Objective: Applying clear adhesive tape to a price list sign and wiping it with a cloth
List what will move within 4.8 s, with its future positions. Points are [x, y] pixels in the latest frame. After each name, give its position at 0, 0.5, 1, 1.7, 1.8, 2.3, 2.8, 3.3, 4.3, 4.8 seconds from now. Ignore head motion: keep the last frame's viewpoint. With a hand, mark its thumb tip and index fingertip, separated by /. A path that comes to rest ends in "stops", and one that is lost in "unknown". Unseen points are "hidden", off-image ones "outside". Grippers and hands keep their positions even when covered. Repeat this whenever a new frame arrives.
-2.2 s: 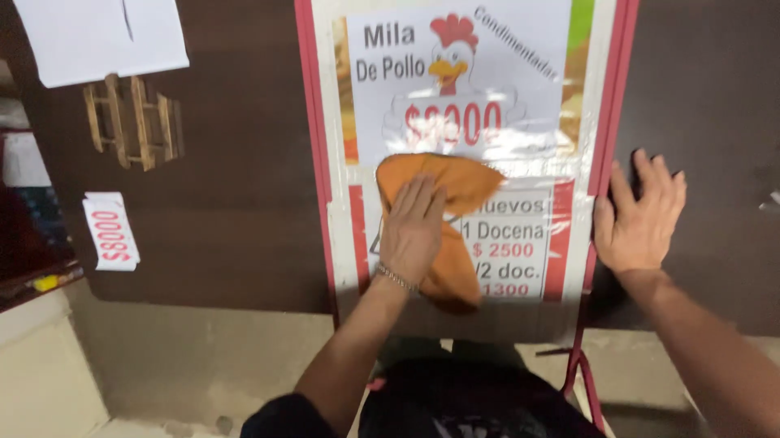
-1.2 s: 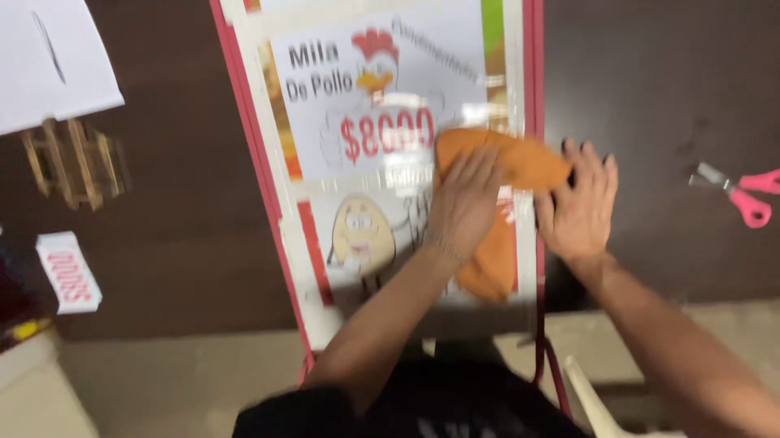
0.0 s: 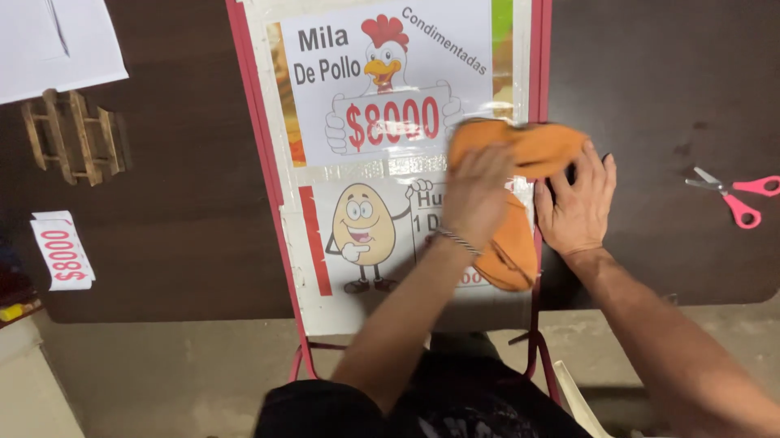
orange cloth: [506, 183] [495, 209] [518, 182] [463, 184] [491, 170] [488, 171] [422, 196] [383, 193] [270, 210] [273, 207]
left hand: [492, 177]/[503, 153] [495, 205]/[514, 186] [524, 187]/[534, 170] [460, 181]/[468, 161] [489, 174]/[499, 154] [484, 183]/[495, 148] [447, 199]/[451, 163] [417, 199]/[427, 165] [340, 207]/[319, 179] [343, 208]/[331, 183]

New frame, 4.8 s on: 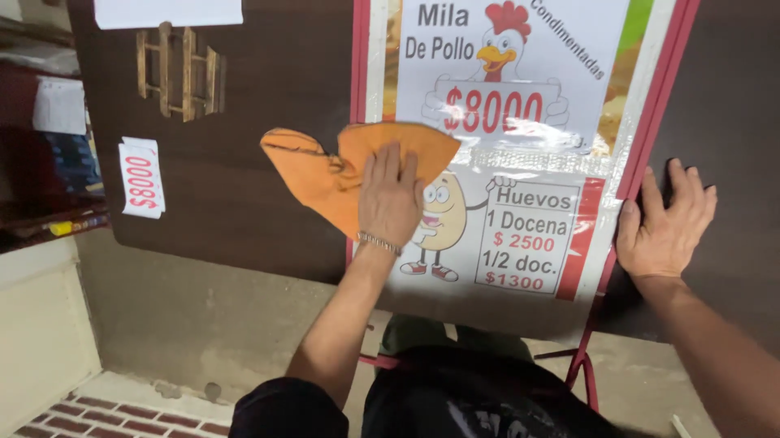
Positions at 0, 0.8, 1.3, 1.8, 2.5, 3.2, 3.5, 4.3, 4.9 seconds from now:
orange cloth: [353, 173] [422, 180] [482, 181] [519, 183] [394, 183] [354, 161] [386, 163] [256, 161] [256, 161]
left hand: [420, 187]/[414, 160] [511, 208]/[497, 164] [578, 227]/[562, 171] [604, 228]/[607, 182] [465, 198]/[454, 167] [407, 159]/[391, 127] [424, 173]/[436, 133] [469, 201]/[465, 159] [405, 196]/[386, 163]
right hand: [629, 202]/[645, 172] [631, 199]/[648, 170] [631, 197]/[646, 169] [626, 198]/[639, 168] [632, 198]/[645, 170] [631, 199]/[645, 169] [630, 199]/[644, 169] [531, 192]/[537, 158] [543, 237]/[573, 191]

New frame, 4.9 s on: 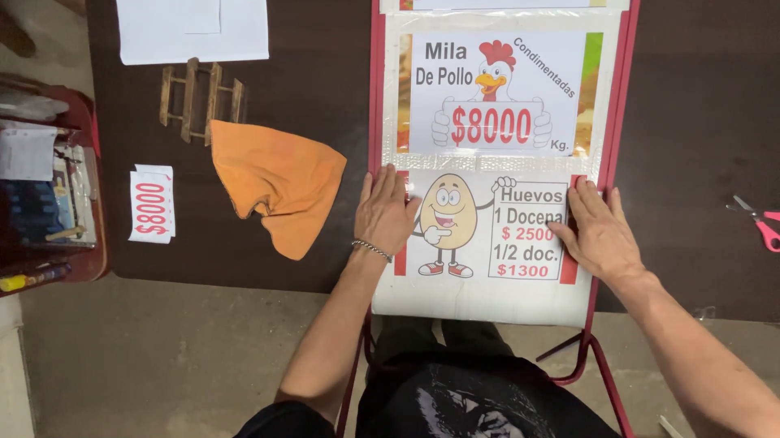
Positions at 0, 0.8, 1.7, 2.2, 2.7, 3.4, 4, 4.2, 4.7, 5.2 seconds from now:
orange cloth: [277, 183] [277, 183] [271, 189] [269, 198] stops
strip of clear adhesive tape: hidden [771, 351] [771, 351] [771, 351] [771, 351] [771, 351] outside outside outside outside
left hand: [423, 203]/[403, 175] [467, 217]/[460, 191] [279, 231]/[278, 223] [406, 237]/[382, 198] [563, 220]/[524, 172] [482, 300]/[474, 270] [461, 346]/[457, 316] [465, 341]/[463, 312] [508, 341]/[503, 311] outside
right hand: [546, 229]/[565, 189] [468, 306]/[468, 271] [618, 343]/[614, 319] [653, 362]/[643, 342] [700, 430]/[695, 416] [677, 370]/[675, 359] [693, 327]/[694, 315] [692, 320]/[691, 318] outside outside

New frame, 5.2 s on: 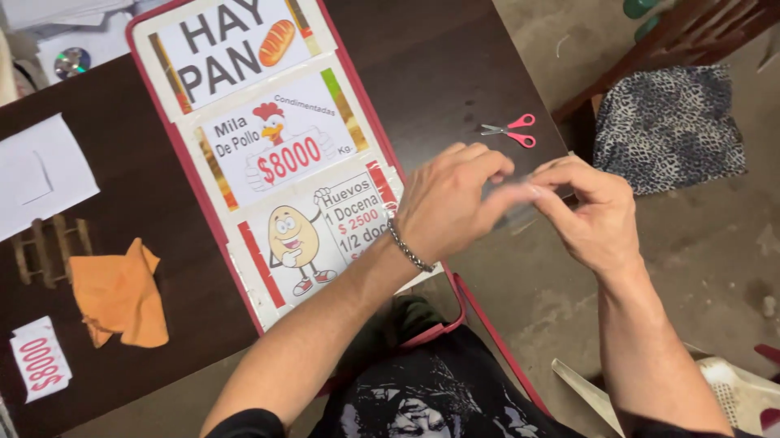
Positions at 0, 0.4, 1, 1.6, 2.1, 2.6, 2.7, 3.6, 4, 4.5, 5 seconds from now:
strip of clear adhesive tape: [518, 209] [460, 176] [222, 184] [234, 209] [229, 177] [215, 158] [217, 159] [229, 150] [228, 150] [229, 153] [232, 159]
left hand: [531, 199]/[505, 171] [467, 151]/[443, 161] [123, 134]/[88, 177] [213, 257]/[209, 255] [234, 240]/[237, 241] [228, 232]/[235, 235] [228, 232]/[236, 237] [237, 229]/[246, 246] [237, 229]/[245, 246] [237, 228]/[245, 244] [232, 228]/[230, 246]
right hand: [531, 185]/[533, 188] [513, 93]/[460, 105] [367, 214]/[353, 205] [381, 195]/[384, 190] [378, 167]/[380, 160] [385, 161]/[383, 162] [381, 161]/[383, 155] [385, 164]/[396, 156] [384, 164]/[395, 157] [385, 165]/[397, 158] [391, 168]/[405, 161]

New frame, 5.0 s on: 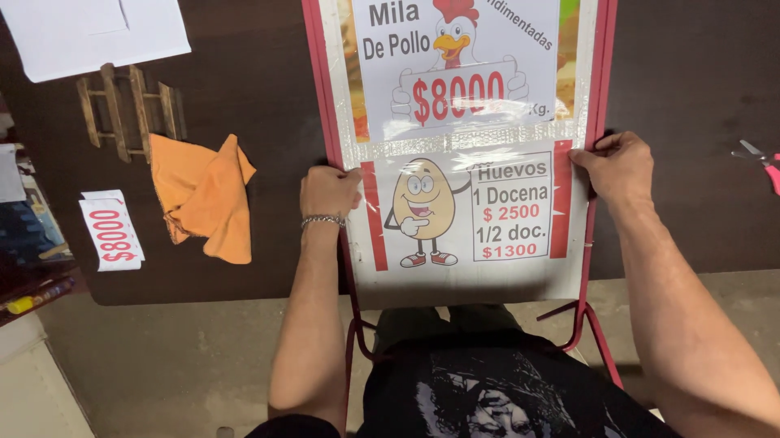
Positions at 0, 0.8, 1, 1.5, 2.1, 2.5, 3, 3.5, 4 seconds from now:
left hand: [357, 172]/[353, 198] [466, 164]/[491, 87] [454, 175]/[486, 99] [424, 212]/[448, 117] [458, 234]/[403, 169] [423, 222]/[374, 179] [438, 177]/[405, 132] [522, 191]/[520, 109] [551, 247]/[525, 168]

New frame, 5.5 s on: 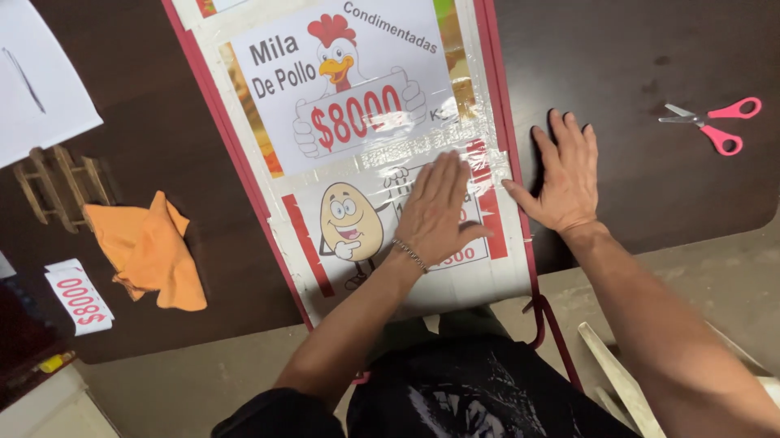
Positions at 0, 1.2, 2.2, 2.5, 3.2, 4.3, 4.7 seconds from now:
left hand: [496, 236]/[467, 162] [490, 219]/[489, 152] [408, 226]/[343, 186] [504, 230]/[451, 163] [350, 243]/[297, 212] [298, 238]/[264, 224] [285, 248]/[249, 231]
right hand: [503, 183]/[535, 129] [499, 185]/[534, 130] [500, 181]/[534, 128] [501, 181]/[535, 128] [504, 183]/[536, 131] [346, 233]/[340, 198] [332, 238]/[318, 201]

